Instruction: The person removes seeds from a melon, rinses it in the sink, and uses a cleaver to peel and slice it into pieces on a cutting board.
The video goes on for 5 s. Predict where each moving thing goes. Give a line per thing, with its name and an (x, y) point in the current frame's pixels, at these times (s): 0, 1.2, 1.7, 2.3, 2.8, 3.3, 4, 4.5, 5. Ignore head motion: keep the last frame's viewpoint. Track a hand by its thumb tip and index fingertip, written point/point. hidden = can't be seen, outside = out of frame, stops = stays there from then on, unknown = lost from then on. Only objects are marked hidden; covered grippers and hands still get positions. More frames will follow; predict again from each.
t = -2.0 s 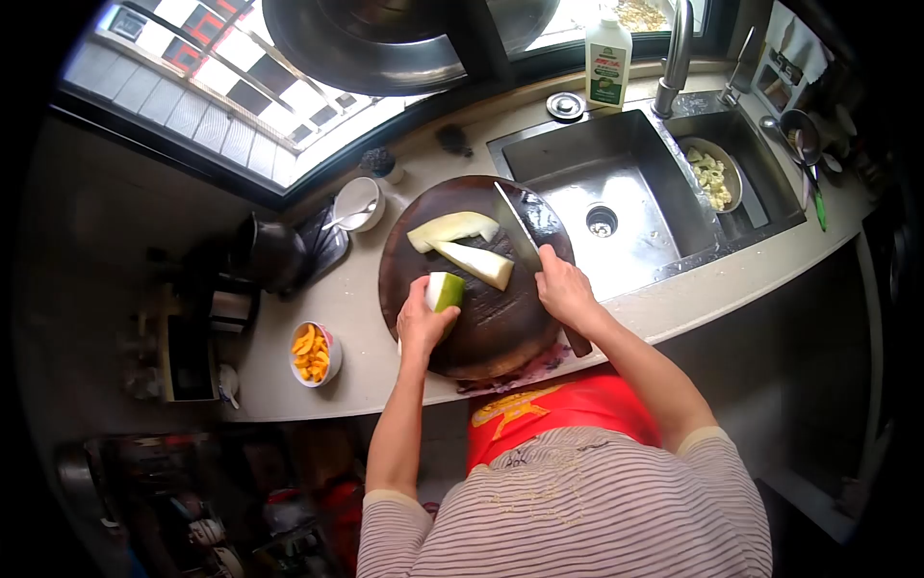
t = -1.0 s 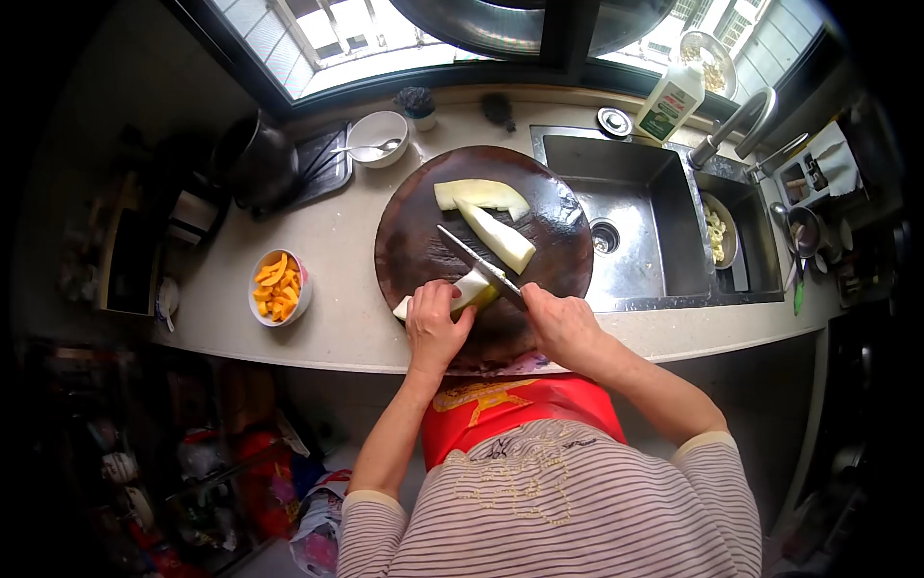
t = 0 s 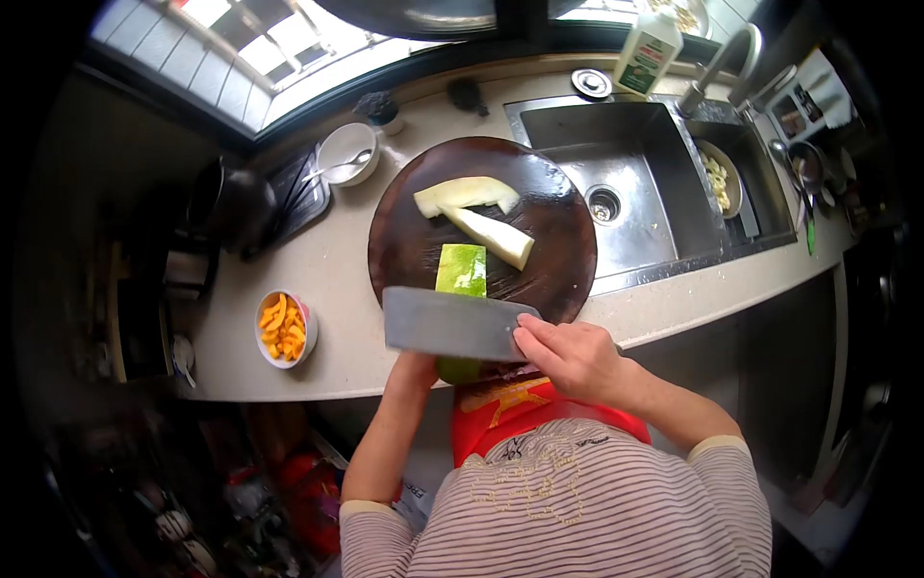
steel cleaver with wooden handle: (462, 325) (676, 229) (646, 178) (661, 244) (648, 202) (661, 251) (658, 223) (649, 179) (655, 181)
large melon wedge: (461, 286) (648, 214) (675, 223) (632, 217) (657, 232) (638, 217) (651, 201) (674, 229) (684, 230)
left hand: (443, 308)/(455, 299) (640, 236)/(643, 243) (689, 239)/(666, 224) (624, 242)/(623, 235) (668, 239)/(658, 231) (632, 247)/(625, 239) (672, 253)/(655, 237) (695, 251)/(665, 230) (702, 252)/(674, 229)
right hand: (542, 352)/(525, 330) (703, 234)/(698, 213) (674, 209)/(666, 196) (685, 244)/(680, 222) (679, 221)/(669, 202) (684, 249)/(679, 226) (687, 230)/(679, 208) (683, 214)/(672, 194) (686, 209)/(676, 193)

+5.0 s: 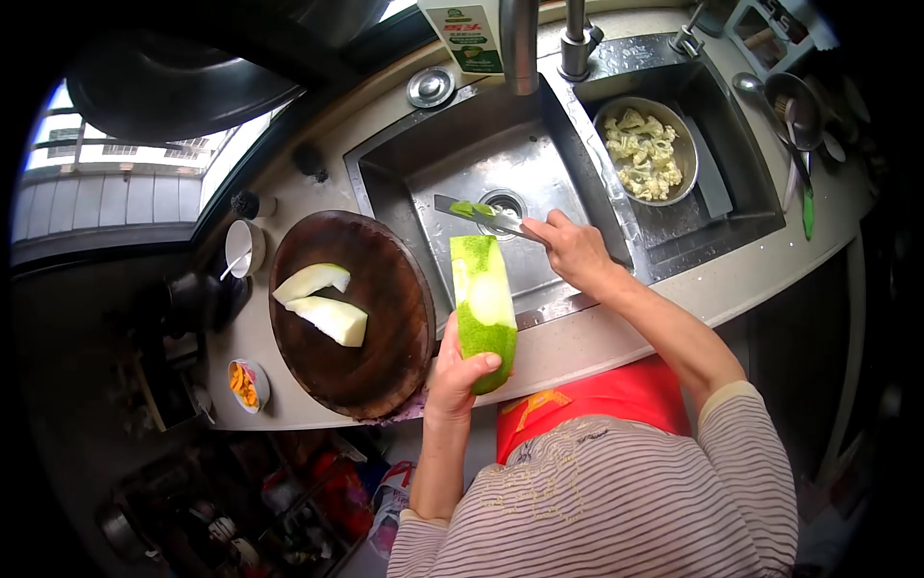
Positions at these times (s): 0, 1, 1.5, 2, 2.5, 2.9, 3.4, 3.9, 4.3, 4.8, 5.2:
steel cleaver with wooden handle: (488, 217) (482, 257) (463, 305) (456, 299) (463, 297) (492, 211) (449, 303) (465, 259) (460, 283) (469, 255) (467, 278)
large melon wedge: (484, 309) (498, 317) (466, 264) (481, 341) (482, 338) (484, 317) (483, 342) (470, 308) (479, 324) (472, 306) (465, 296)
left hand: (493, 349)/(484, 301) (511, 339)/(492, 298) (497, 334)/(486, 308) (480, 328)/(477, 303) (486, 342)/(476, 304) (495, 370)/(483, 316) (492, 349)/(479, 308) (488, 340)/(473, 305) (489, 341)/(475, 295) (485, 342)/(474, 303) (482, 314)/(472, 285)
right hand: (547, 240)/(524, 225) (541, 269)/(515, 252) (524, 294)/(497, 278) (516, 286)/(489, 269) (533, 289)/(505, 270) (553, 237)/(528, 225) (518, 291)/(491, 270) (529, 273)/(508, 256) (533, 281)/(506, 258) (535, 255)/(516, 243) (543, 273)/(522, 254)

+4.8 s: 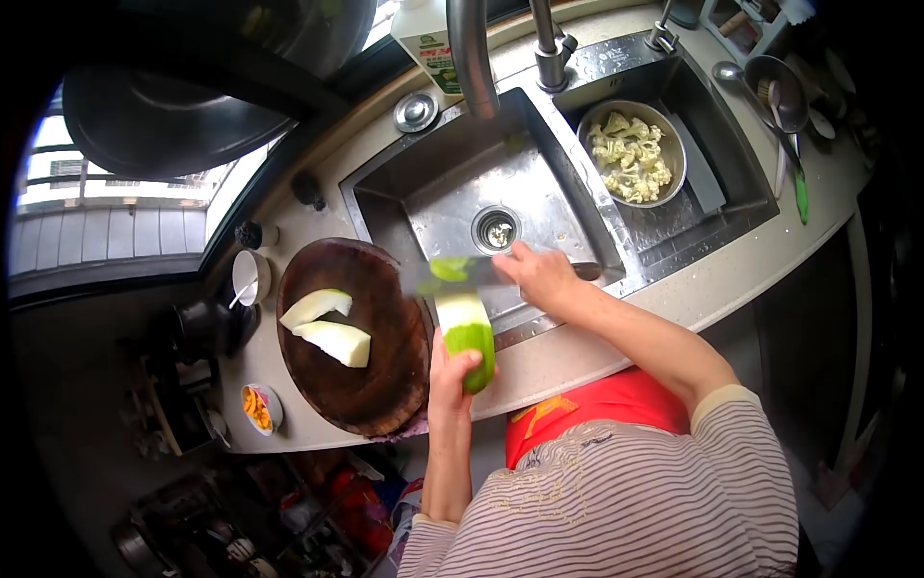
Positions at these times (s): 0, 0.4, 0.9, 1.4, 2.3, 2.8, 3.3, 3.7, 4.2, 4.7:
steel cleaver with wooden handle: (462, 273) (457, 296) (455, 344) (479, 235) (522, 205) (506, 179) (453, 320) (454, 337) (457, 311) (453, 352)
large melon wedge: (465, 322) (458, 313) (440, 287) (435, 298) (459, 279) (503, 310) (461, 269) (452, 282) (479, 348) (462, 279)
left hand: (479, 356)/(468, 320) (474, 329)/(464, 302) (436, 329)/(447, 305) (481, 327)/(443, 288) (470, 299)/(455, 260) (447, 356)/(489, 301) (454, 314)/(467, 290) (445, 327)/(458, 302) (463, 336)/(460, 301) (447, 329)/(457, 301)
right hand: (527, 268)/(507, 258) (531, 286)/(508, 269) (511, 321)/(493, 304) (506, 274)/(516, 282) (531, 240)/(510, 262) (508, 231)/(500, 234) (520, 308)/(504, 288) (516, 317)/(500, 300) (535, 303)/(512, 287) (524, 328)/(498, 310)

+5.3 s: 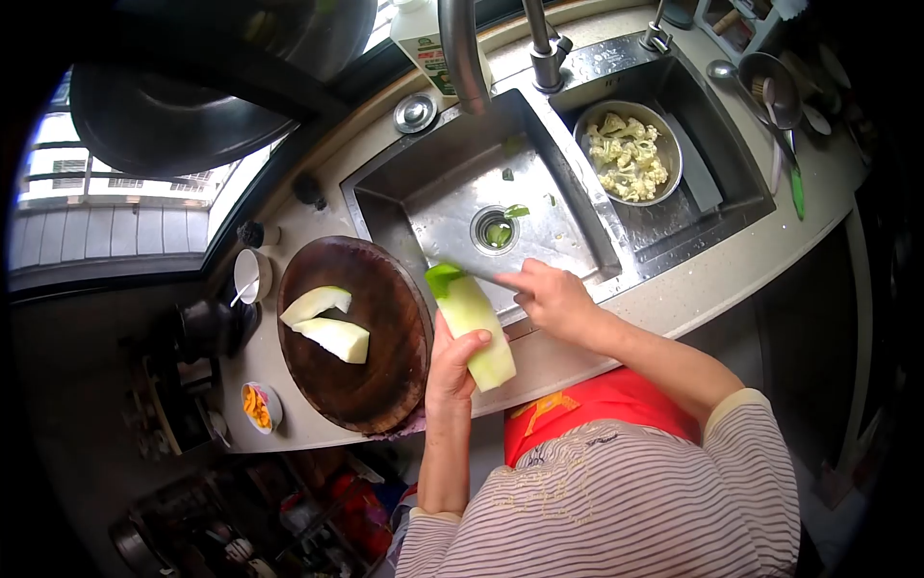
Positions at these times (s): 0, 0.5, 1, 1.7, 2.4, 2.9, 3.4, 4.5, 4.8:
steel cleaver with wooden handle: (469, 267) (442, 343) (484, 252) (461, 321) (438, 353) (455, 329) (478, 288) (443, 360) (469, 312)
large melon wedge: (471, 324) (453, 280) (476, 329) (479, 363) (454, 289) (486, 366) (472, 353) (465, 289) (483, 359)
left hand: (486, 334)/(468, 297) (448, 327)/(452, 302) (502, 353)/(470, 304) (445, 332)/(456, 311) (451, 330)/(455, 304) (467, 334)/(463, 317) (477, 352)/(468, 322) (449, 330)/(447, 308) (474, 327)/(460, 303)
right hand: (523, 294)/(500, 276) (504, 325)/(483, 305) (544, 275)/(521, 259) (525, 306)/(506, 289) (509, 333)/(484, 314) (520, 316)/(494, 299) (545, 287)/(525, 276) (506, 339)/(487, 320) (535, 307)/(511, 288)

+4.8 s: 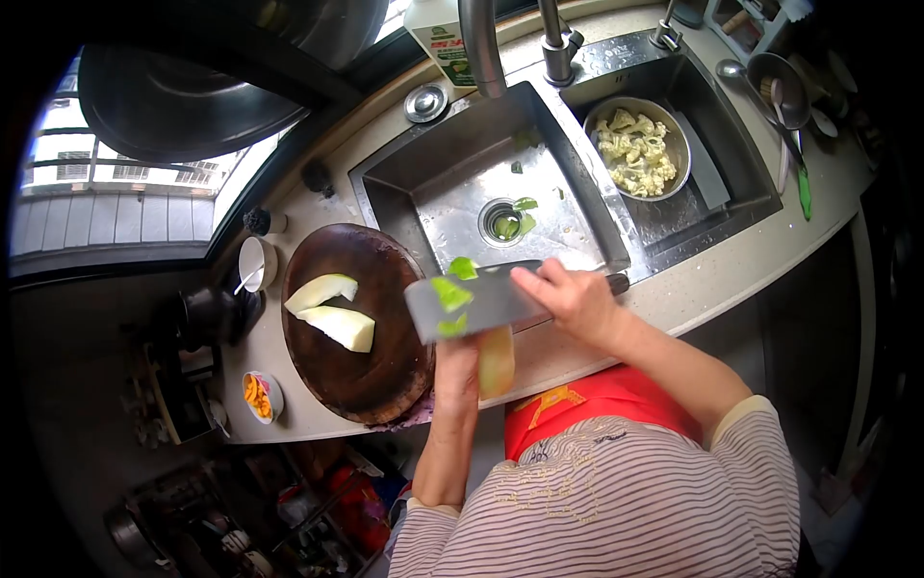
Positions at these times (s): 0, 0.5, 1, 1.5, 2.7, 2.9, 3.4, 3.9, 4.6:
steel cleaver with wooden handle: (478, 299) (452, 336) (509, 237) (459, 308) (529, 239) (525, 244) (505, 247) (458, 285) (462, 352)
large melon wedge: (492, 347) (468, 273) (486, 314) (477, 266) (473, 337) (379, 356) (326, 383) stops
tapered melon wedge: (341, 327) (341, 327) (341, 327) (341, 327) (341, 327) (341, 327) (341, 327) (364, 331) (475, 275)
left hand: (483, 314)/(469, 290) (462, 309)/(463, 287) (508, 324)/(482, 300) (507, 322)/(490, 296) (494, 351)/(465, 316) (401, 367)/(370, 356) (325, 342)/(306, 348) (376, 347)/(350, 330) (460, 308)/(486, 288)
right hand: (545, 296)/(521, 276) (516, 322)/(492, 298) (563, 272)/(544, 257) (537, 303)/(514, 280) (579, 269)/(560, 253) (576, 275)/(560, 258) (549, 290)/(540, 269) (508, 327)/(488, 304) (536, 336)/(515, 313)

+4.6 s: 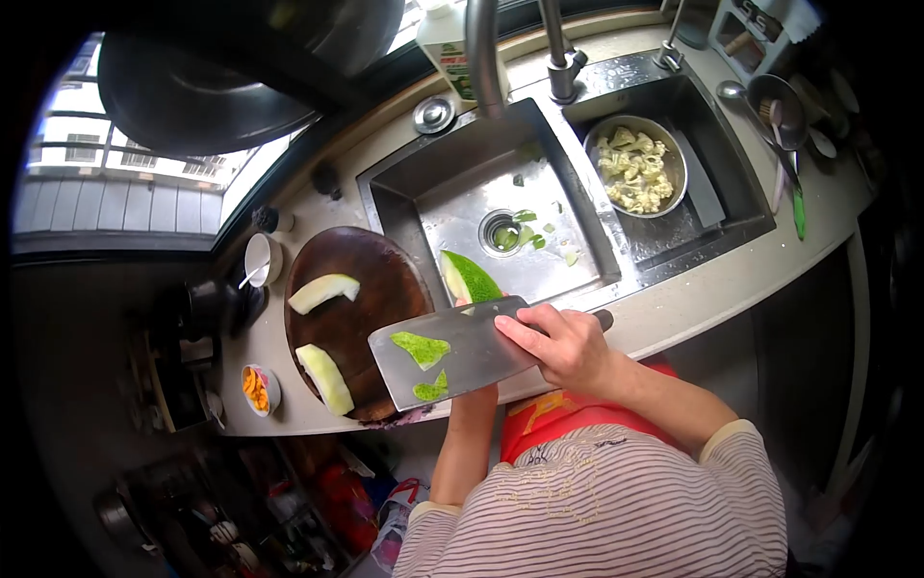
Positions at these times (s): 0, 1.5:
steel cleaver with wooden handle: (455, 351) (487, 337)
right hand: (524, 340)/(505, 318) (547, 309)/(528, 292)

